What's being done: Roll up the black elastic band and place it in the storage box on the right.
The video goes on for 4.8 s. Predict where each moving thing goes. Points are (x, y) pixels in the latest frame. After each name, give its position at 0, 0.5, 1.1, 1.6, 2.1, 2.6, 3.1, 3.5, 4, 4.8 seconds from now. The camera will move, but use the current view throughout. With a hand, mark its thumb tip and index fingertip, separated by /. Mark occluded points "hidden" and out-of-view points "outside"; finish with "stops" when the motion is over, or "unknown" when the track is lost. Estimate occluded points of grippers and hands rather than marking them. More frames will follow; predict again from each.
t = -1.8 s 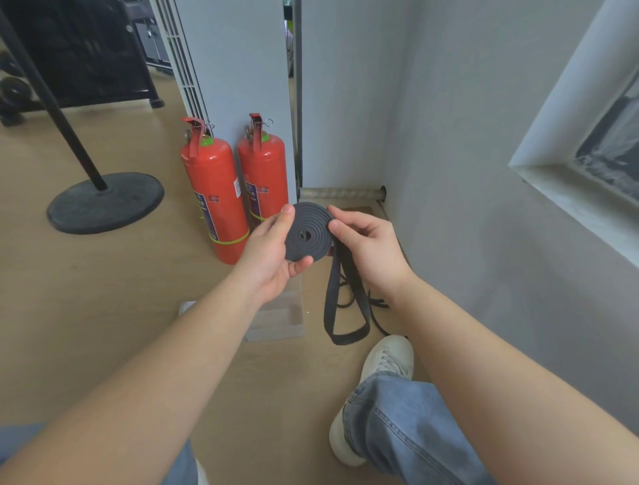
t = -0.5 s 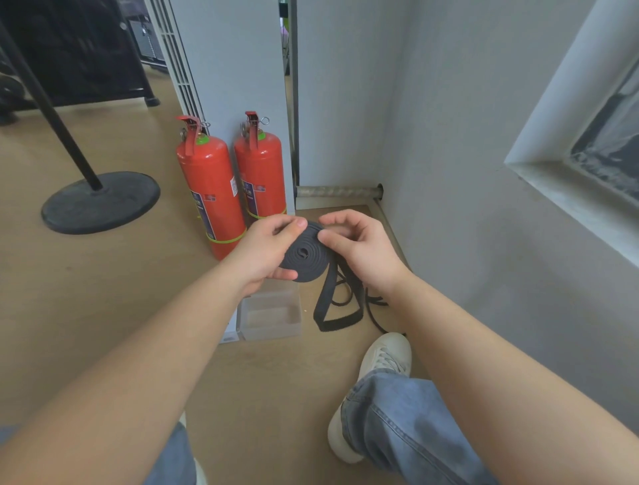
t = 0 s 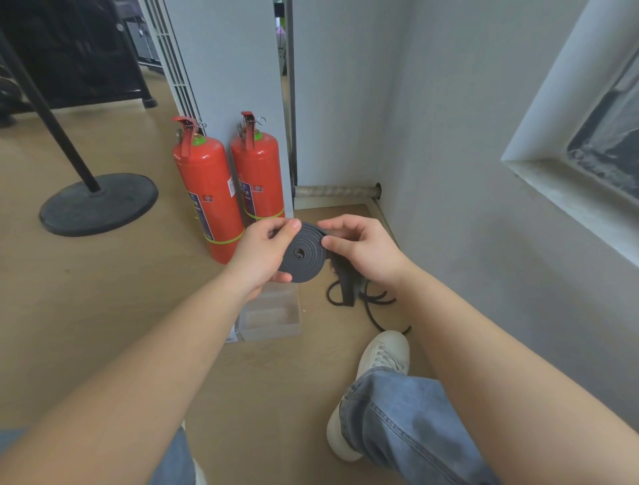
wide black elastic band: (302, 254) (283, 232) (283, 235) (297, 245) (303, 253) (303, 250) (304, 251) (311, 257) (309, 243) (303, 243)
left hand: (294, 217)/(299, 220) (263, 197)/(269, 201) (263, 200)/(269, 204) (287, 212)/(291, 210) (303, 223)/(303, 217) (296, 218)/(297, 211) (300, 216)/(308, 220) (306, 220)/(310, 223) (300, 214)/(306, 216) (289, 210)/(298, 216)
right hand: (326, 240)/(320, 229) (344, 295)/(331, 286) (373, 286)/(370, 283) (355, 283)/(348, 256) (322, 248)/(318, 223) (320, 246)/(323, 235) (314, 235)/(318, 222) (321, 236)/(324, 229) (329, 231)/(328, 220) (323, 230)/(321, 221)

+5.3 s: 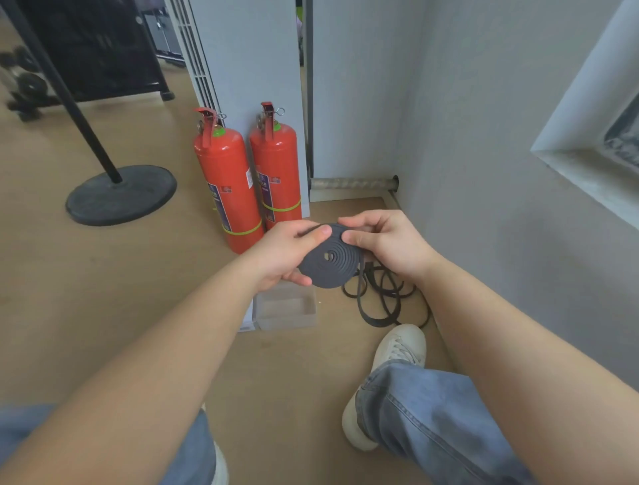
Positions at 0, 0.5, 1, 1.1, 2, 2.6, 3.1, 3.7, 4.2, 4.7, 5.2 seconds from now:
wide black elastic band: (329, 256) (337, 252) (330, 242) (331, 244) (325, 247) (321, 268) (320, 260) (313, 255) (306, 247) (291, 249) (288, 267)
left hand: (328, 223)/(335, 229) (328, 217)/(336, 228) (321, 211)/(324, 216) (318, 212)/(323, 219) (308, 214)/(320, 225) (328, 222)/(332, 237) (321, 216)/(322, 218) (309, 213)/(309, 214) (293, 206)/(295, 210) (273, 215)/(279, 223) (278, 276)/(280, 251)
right hand: (343, 234)/(337, 223) (350, 227)/(346, 219) (352, 228)/(353, 221) (352, 230)/(352, 223) (348, 229)/(351, 232) (330, 236)/(333, 237) (345, 230)/(344, 232) (341, 237)/(338, 234) (336, 231)/(327, 229) (311, 243)/(309, 235) (306, 266)/(305, 258)

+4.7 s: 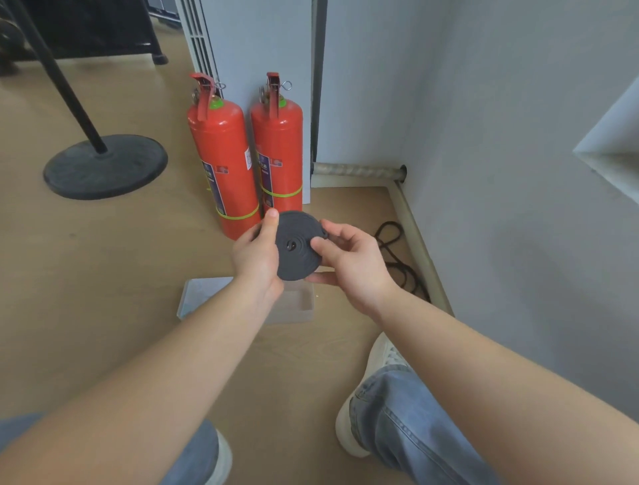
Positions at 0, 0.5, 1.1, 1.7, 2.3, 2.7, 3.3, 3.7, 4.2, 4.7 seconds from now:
wide black elastic band: (295, 245) (285, 259) (278, 296) (288, 312) (285, 314) (285, 321) (289, 322) stops
left hand: (276, 205)/(283, 215) (276, 271)/(280, 243) (272, 306)/(274, 292) (281, 331)/(285, 303) (281, 331)/(283, 309) (277, 339)/(280, 315) (274, 338)/(275, 321) (276, 328)/(285, 304) (280, 329)/(284, 309) (283, 333)/(281, 322)
right hand: (318, 240)/(316, 230) (307, 262)/(306, 251) (296, 299)/(295, 293) (306, 313)/(300, 313) (294, 336)/(298, 304) (292, 341)/(294, 310) (294, 337)/(298, 311) (304, 337)/(308, 312) (304, 335)/(304, 326) (305, 334)/(308, 324)

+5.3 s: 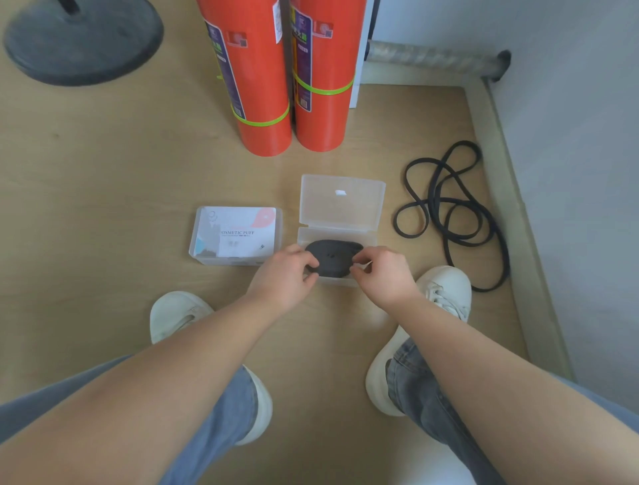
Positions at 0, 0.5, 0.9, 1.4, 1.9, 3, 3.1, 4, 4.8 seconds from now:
thin black elastic band: (452, 210) (452, 210) (452, 210) (452, 210) (451, 210) (508, 182) (534, 176) (447, 232) (466, 216)
left hand: (313, 269)/(314, 260) (304, 271)/(313, 262) (350, 253)/(357, 240) (370, 237)/(377, 225) (372, 251)/(378, 241) (544, 183)/(523, 144) (587, 198)/(557, 143) (534, 173)/(549, 158) (394, 218)/(396, 229)
right hand: (357, 265)/(356, 259) (371, 258)/(366, 240) (404, 230)/(396, 234) (427, 252)/(416, 240) (443, 256)/(435, 246) outside outside (530, 219)/(551, 113) (579, 213)/(557, 172)

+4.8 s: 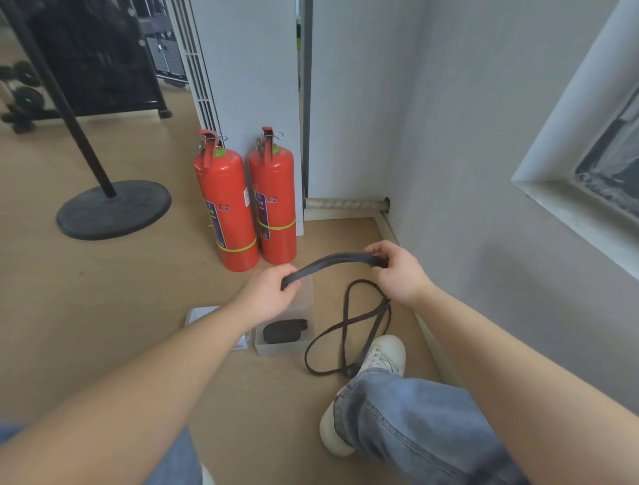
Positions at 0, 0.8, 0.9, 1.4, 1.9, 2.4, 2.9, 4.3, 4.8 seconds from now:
thin black elastic band: (344, 280) (347, 311) (341, 308) (327, 307) (348, 318) (343, 312) (347, 311) (336, 316) (340, 319)
left hand: (298, 280)/(300, 285) (312, 265)/(308, 247) (318, 262)/(315, 242) (316, 251)/(318, 239) (322, 271)/(324, 256) (323, 268)/(323, 254) (327, 268)/(324, 249) (322, 280)/(320, 264) (325, 284)/(319, 266)
right hand: (377, 267)/(365, 251) (340, 283)/(336, 277) (323, 273)/(320, 257) (318, 263)/(322, 252) (333, 264)/(329, 264) (336, 256)/(334, 258) (335, 257)/(327, 261) (324, 274)/(328, 268) (320, 273)/(322, 269)

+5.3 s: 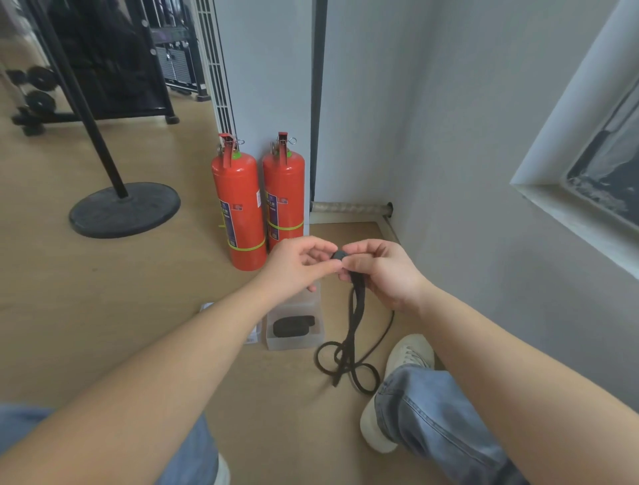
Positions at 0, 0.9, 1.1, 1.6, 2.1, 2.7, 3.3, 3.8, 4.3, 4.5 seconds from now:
thin black elastic band: (355, 305) (358, 307) (349, 299) (356, 304) (350, 298) (353, 295) (354, 294) (362, 294) stops
left hand: (341, 266)/(336, 248) (340, 264)/(339, 260) (333, 250)/(336, 248) (339, 264)/(343, 256) (337, 254)/(338, 244) (337, 253)/(338, 247) (334, 248)/(335, 243) (341, 251)/(337, 249) (342, 265)/(343, 254) (344, 264)/(347, 255)
right hand: (344, 265)/(344, 254) (345, 265)/(345, 263) (344, 252)/(348, 244) (344, 261)/(349, 262) (348, 254)/(352, 249) stops

